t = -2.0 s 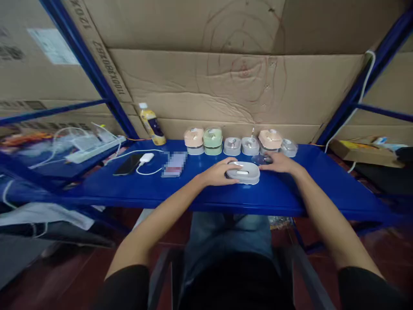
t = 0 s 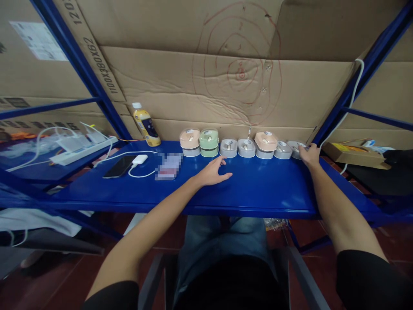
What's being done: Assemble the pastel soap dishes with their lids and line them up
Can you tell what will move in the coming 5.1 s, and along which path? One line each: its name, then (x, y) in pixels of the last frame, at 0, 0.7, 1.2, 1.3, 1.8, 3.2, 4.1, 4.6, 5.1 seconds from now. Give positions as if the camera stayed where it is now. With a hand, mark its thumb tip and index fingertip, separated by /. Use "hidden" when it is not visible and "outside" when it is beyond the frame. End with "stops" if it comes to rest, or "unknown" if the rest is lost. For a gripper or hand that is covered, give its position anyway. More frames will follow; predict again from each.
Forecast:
peach soap dish: (266, 142) (264, 140) (231, 168) (231, 170) (232, 174) (232, 172) (234, 172) (262, 142) (300, 139)
clear plastic lid: (266, 138) (265, 137) (231, 163) (232, 164) (239, 160) (252, 154) (233, 167) (264, 137) (300, 135)
left hand: (231, 175)/(228, 158) (231, 173)/(228, 157) (229, 176)/(226, 152) (229, 180)/(227, 154) (232, 184)/(232, 157) (230, 183)/(229, 162) (234, 183)/(231, 156) (228, 171)/(224, 153) (229, 172)/(225, 155)
right hand: (301, 145)/(308, 143) (261, 143)/(272, 135) (237, 175)/(232, 158) (236, 180)/(231, 160) (239, 171)/(237, 154) (246, 165)/(247, 149) (231, 182)/(226, 160) (260, 150)/(266, 131) (289, 140)/(310, 134)

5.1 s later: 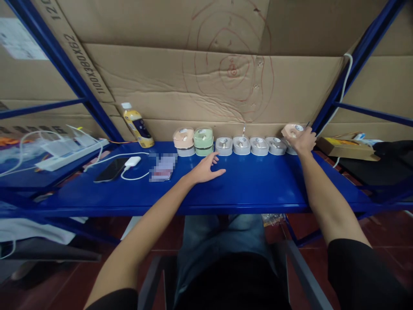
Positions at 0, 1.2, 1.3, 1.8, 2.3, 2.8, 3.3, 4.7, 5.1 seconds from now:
grey soap dish: (276, 147) (276, 147) (276, 147) (281, 155) (291, 165) (246, 176) (230, 172) stops
clear plastic lid: (276, 142) (276, 142) (276, 142) (281, 150) (290, 160) (245, 171) (249, 154) (238, 159) (232, 166)
left hand: (225, 171)/(221, 154) (224, 172)/(221, 159) (224, 172)/(221, 159) (224, 171)/(222, 160) (225, 172)/(222, 160) (227, 186)/(229, 159) (227, 181)/(229, 171) (229, 187)/(225, 154) (231, 187)/(224, 151)
right hand: (284, 136)/(303, 130) (284, 134)/(297, 126) (278, 138)/(286, 130) (272, 146)/(282, 143) (279, 163)/(286, 157) (245, 185)/(243, 169) (247, 165)/(248, 151) (238, 173)/(236, 150) (233, 181)/(228, 158)

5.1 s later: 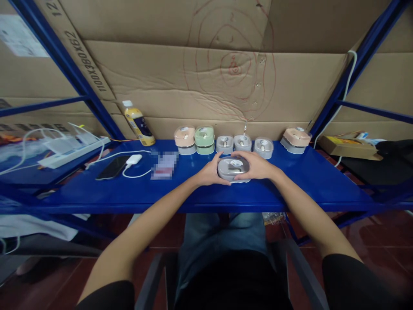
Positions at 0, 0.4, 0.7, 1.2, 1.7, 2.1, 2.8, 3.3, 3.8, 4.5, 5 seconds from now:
grey soap dish: (233, 170) (233, 170) (233, 170) (233, 170) (232, 170) (229, 167) (226, 164) (226, 163) (226, 163) (228, 167) (230, 171)
clear plastic lid: (233, 164) (233, 165) (233, 165) (233, 164) (232, 165) (229, 162) (226, 159) (226, 159) (226, 158) (242, 146) (245, 151)
grey soap dish: (263, 148) (263, 148) (263, 148) (263, 148) (263, 148) (262, 148) (263, 165) (270, 155) (273, 149) (277, 145) (277, 145)
left hand: (232, 186)/(225, 150) (231, 184)/(226, 151) (229, 184)/(226, 151) (229, 183)/(226, 151) (226, 183)/(228, 156) (226, 179)/(223, 152) (222, 175)/(220, 153) (222, 174)/(220, 153) (223, 174)/(220, 153) (224, 179)/(222, 152) (227, 182)/(227, 156)
right hand: (234, 179)/(229, 156) (235, 180)/(228, 158) (236, 181)/(229, 157) (237, 181)/(230, 157) (237, 163)/(235, 148) (256, 154)/(262, 144) (253, 154)/(264, 149) (260, 155)/(275, 145) (271, 149)/(277, 147) (245, 153)/(247, 144) (239, 162)/(239, 147)

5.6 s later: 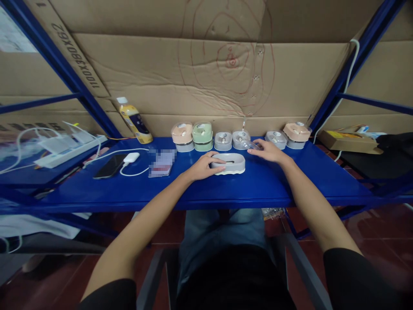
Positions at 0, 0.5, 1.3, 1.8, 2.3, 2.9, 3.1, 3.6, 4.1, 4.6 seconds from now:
grey soap dish: (228, 163) (220, 150) (232, 167) (230, 167) (228, 166) (227, 167) (229, 168) (259, 152) (257, 140) (259, 141)
clear plastic lid: (254, 146) (256, 143) (233, 160) (230, 162) (228, 162) (227, 163) (229, 163) (259, 148) (259, 142) (259, 136)
grey soap dish: (241, 140) (241, 140) (241, 140) (241, 140) (241, 140) (241, 140) (241, 140) (241, 140) (241, 140) (243, 160)
clear plastic lid: (241, 135) (241, 135) (241, 135) (241, 135) (241, 135) (241, 135) (241, 135) (241, 135) (241, 135) (242, 154)
left hand: (226, 169)/(226, 164) (217, 157)/(216, 153) (228, 180)/(224, 147) (229, 182)/(225, 146) (226, 180)/(224, 148) (226, 180)/(226, 152) (225, 178)/(225, 152) (221, 165)/(221, 155) (221, 165)/(221, 156) (226, 172)/(222, 152)
right hand: (247, 151)/(251, 144) (249, 145)/(251, 142) (233, 174)/(226, 152) (229, 177)/(224, 155) (229, 177)/(226, 155) (228, 177)/(225, 155) (233, 181)/(227, 154) (259, 160)/(260, 146) (245, 151)/(245, 135) (232, 155)/(244, 145)

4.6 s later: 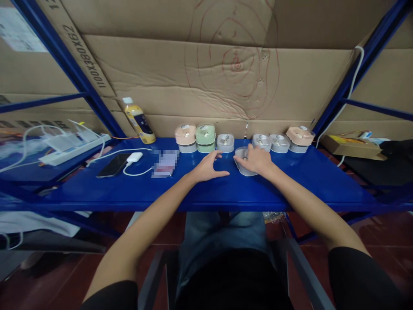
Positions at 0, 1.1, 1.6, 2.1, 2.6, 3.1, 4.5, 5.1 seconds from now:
grey soap dish: (246, 163) (229, 160) (230, 168) (236, 170) (233, 170) (282, 128) (282, 137) (282, 137)
clear plastic lid: (245, 157) (252, 153) (255, 148) (236, 162) (233, 165) (282, 123) (281, 132) (281, 132)
grey soap dish: (225, 144) (225, 144) (225, 144) (225, 144) (225, 144) (225, 144) (224, 144) (229, 169)
clear plastic lid: (225, 139) (225, 139) (225, 139) (225, 139) (225, 139) (225, 139) (224, 139) (226, 163)
left hand: (229, 174)/(224, 153) (225, 164)/(226, 163) (227, 175)/(226, 168) (230, 184)/(226, 149) (229, 183)/(227, 148) (225, 164)/(218, 143) (223, 165)/(221, 154) (225, 179)/(223, 145)
right hand: (234, 157)/(246, 148) (248, 157)/(252, 149) (248, 151)/(254, 140) (235, 173)/(228, 154) (236, 184)/(227, 156) (272, 133)/(288, 125) (222, 157)/(222, 142) (228, 174)/(221, 152)

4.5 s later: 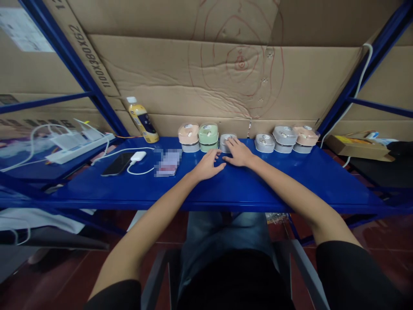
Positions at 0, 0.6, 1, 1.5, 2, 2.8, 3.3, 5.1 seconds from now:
grey soap dish: (227, 144) (232, 168) (233, 166) (233, 165) (235, 169) (232, 168) (261, 130) (259, 136)
clear plastic lid: (227, 139) (229, 162) (254, 148) (257, 146) (236, 161) (232, 163) (261, 125) (259, 131)
left hand: (225, 165)/(224, 154) (228, 179)/(226, 145) (230, 173)/(231, 167) (227, 171)/(228, 162) (231, 179)/(226, 146) (227, 179)/(227, 150) (223, 160)/(219, 144) (217, 151)/(213, 140)
right hand: (224, 157)/(224, 141) (230, 174)/(223, 152) (249, 154)/(251, 140) (249, 145)/(254, 138) (239, 173)/(230, 152) (237, 180)/(228, 158) (255, 137)/(265, 126) (315, 126)/(300, 134)

